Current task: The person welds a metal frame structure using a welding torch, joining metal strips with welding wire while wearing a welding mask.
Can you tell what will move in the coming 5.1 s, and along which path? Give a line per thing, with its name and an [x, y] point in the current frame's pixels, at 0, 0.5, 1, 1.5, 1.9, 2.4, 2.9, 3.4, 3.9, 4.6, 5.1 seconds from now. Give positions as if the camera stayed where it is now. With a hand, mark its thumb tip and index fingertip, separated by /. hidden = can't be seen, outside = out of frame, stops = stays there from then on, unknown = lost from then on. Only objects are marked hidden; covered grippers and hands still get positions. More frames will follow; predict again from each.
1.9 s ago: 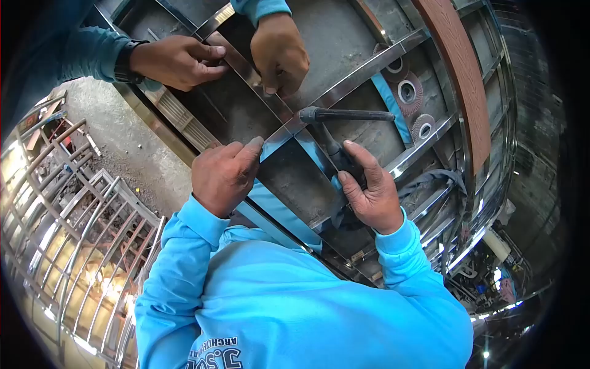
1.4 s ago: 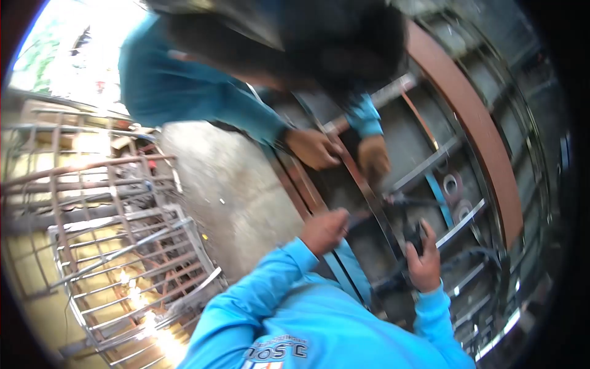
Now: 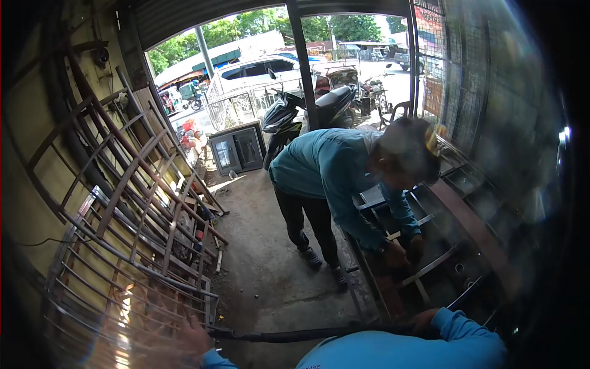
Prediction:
black TIG welding torch with cable: hidden hidden [435, 311] [332, 302] [334, 300] [330, 299] [410, 298] [444, 282] [434, 282] [431, 281] [430, 279]
thin welding filler wire: hidden hidden [335, 299] hidden hidden hidden hidden [393, 287] [406, 280] stops
left hand: [193, 317]/[191, 318] [356, 280]/[354, 270] [371, 313]/[378, 302] [335, 309]/[332, 307] [336, 308]/[333, 305] [333, 307]/[332, 302] [336, 283]/[334, 283] [386, 294]/[388, 290] [399, 285]/[401, 281] stops

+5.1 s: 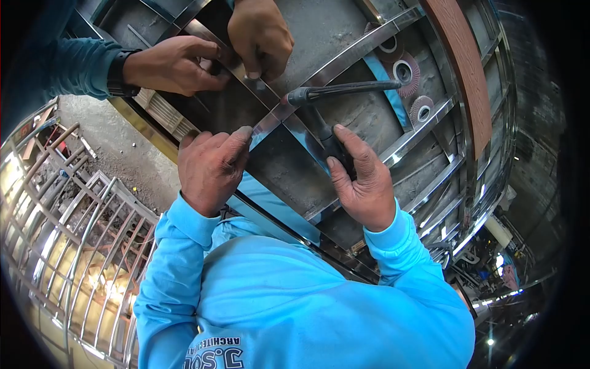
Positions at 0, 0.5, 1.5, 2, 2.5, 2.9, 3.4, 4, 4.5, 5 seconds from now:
black TIG welding torch with cable: [325, 135] [328, 133] [322, 135] [325, 135] [401, 134] [407, 146] [388, 151] [371, 134] [362, 124] [354, 140]
thin welding filler wire: [263, 121] [262, 121] [262, 120] [262, 121] [270, 125] [296, 163] [247, 130] [223, 96] [223, 85] hidden
left hand: [244, 147]/[247, 131] [244, 146]/[247, 132] [244, 146]/[246, 133] [245, 149]/[248, 131] [260, 162]/[257, 149] [270, 200]/[272, 188] [231, 171]/[233, 156] [211, 135]/[211, 115] [209, 125]/[206, 106] [326, 200]/[334, 185]
right hand: [332, 165]/[339, 127] [331, 164]/[345, 125] [328, 165]/[338, 128] [328, 167]/[339, 130] [390, 164]/[421, 137] [395, 175]/[430, 147] [382, 179]/[423, 150] [366, 165]/[402, 129] [357, 155]/[394, 115] [347, 174]/[355, 149]

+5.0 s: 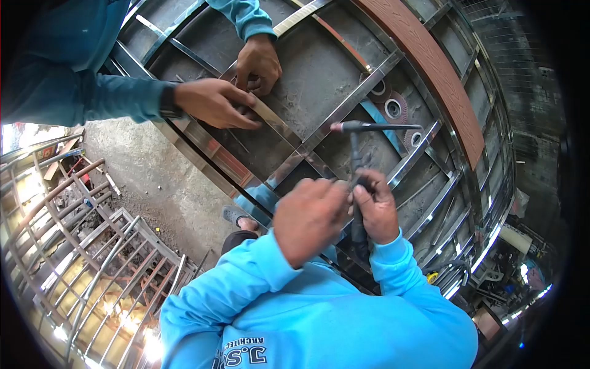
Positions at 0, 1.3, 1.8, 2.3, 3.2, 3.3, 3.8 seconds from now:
black TIG welding torch with cable: [357, 161] [350, 163] [322, 151] [281, 100] [258, 91] [258, 91] [252, 95]
thin welding filler wire: hidden hidden [265, 131] [224, 118] [221, 101] stops
left hand: [341, 203]/[346, 191] [363, 204]/[366, 179] [260, 158]/[259, 138] [222, 146]/[220, 131] [211, 137]/[211, 116] stops
right hand: [356, 190]/[360, 170] [346, 203]/[346, 195] [326, 190]/[338, 154] [297, 134]/[299, 87] [271, 121]/[267, 82] [270, 121]/[267, 82] [264, 120]/[260, 86]

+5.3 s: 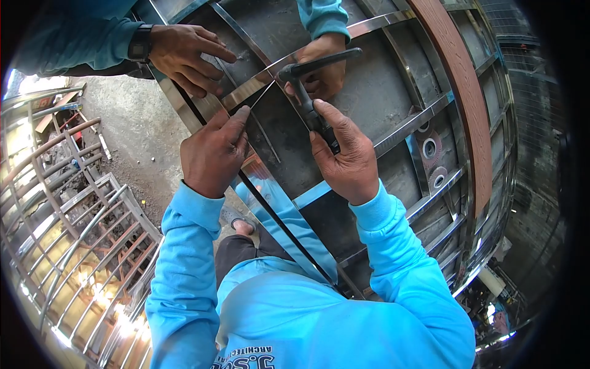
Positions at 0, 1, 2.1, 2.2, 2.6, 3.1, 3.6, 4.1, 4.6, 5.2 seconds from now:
black TIG welding torch with cable: [308, 107] [329, 110] [318, 292] [317, 297] [413, 267] [430, 221] [378, 86] [321, 80] [314, 85] [309, 92]
thin welding filler wire: [262, 95] [263, 100] [172, 180] [169, 179] [180, 156] [226, 93] [245, 72] [250, 72] [256, 75] [254, 79]
left hand: [239, 134]/[248, 110] [244, 141]/[248, 114] [160, 199]/[160, 191] [156, 200]/[156, 193] [163, 177]/[165, 168] [195, 122]/[200, 105] [212, 98]/[219, 77] [213, 102]/[225, 75] [224, 105]/[236, 77] [221, 113]/[230, 83]
right hand: [315, 139]/[318, 101] [330, 146]/[349, 107] [302, 304]/[357, 310] [302, 308]/[359, 316] [382, 290]/[440, 279] [404, 253]/[455, 230] [361, 138]/[422, 96] [315, 120]/[344, 78] [311, 120]/[330, 81] [309, 130]/[326, 89]

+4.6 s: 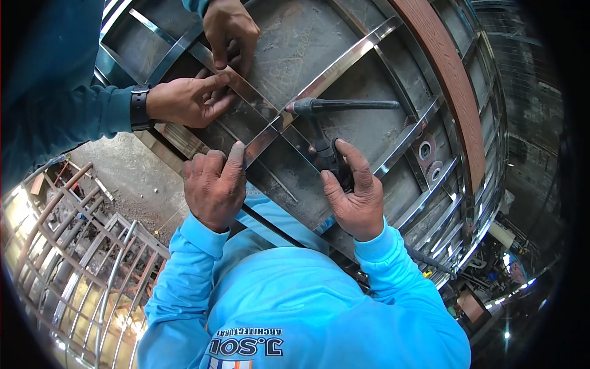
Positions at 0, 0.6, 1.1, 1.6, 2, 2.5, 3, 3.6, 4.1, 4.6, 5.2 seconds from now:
black TIG welding torch with cable: [323, 145] [319, 151] [322, 150] [322, 148] [329, 149] [356, 169] [377, 219] [390, 243] [386, 240] [378, 231] [382, 238]
left hand: [235, 168]/[242, 143] [234, 176]/[237, 150] [236, 174]/[237, 151] [236, 176]/[236, 151] [235, 175]/[236, 151] [238, 174]/[238, 153] [242, 174]/[240, 160] [237, 164]/[235, 149] [232, 158]/[230, 142] [240, 165]/[234, 155] [231, 151]/[224, 131]
right hand: [324, 178]/[339, 142] [324, 187]/[336, 149] [325, 185]/[338, 149] [326, 185]/[341, 148] [331, 186]/[347, 149] [353, 203]/[377, 171] [369, 237]/[396, 217] [375, 257]/[400, 245] [370, 255]/[394, 244] [366, 245]/[384, 232] [364, 253]/[386, 238]

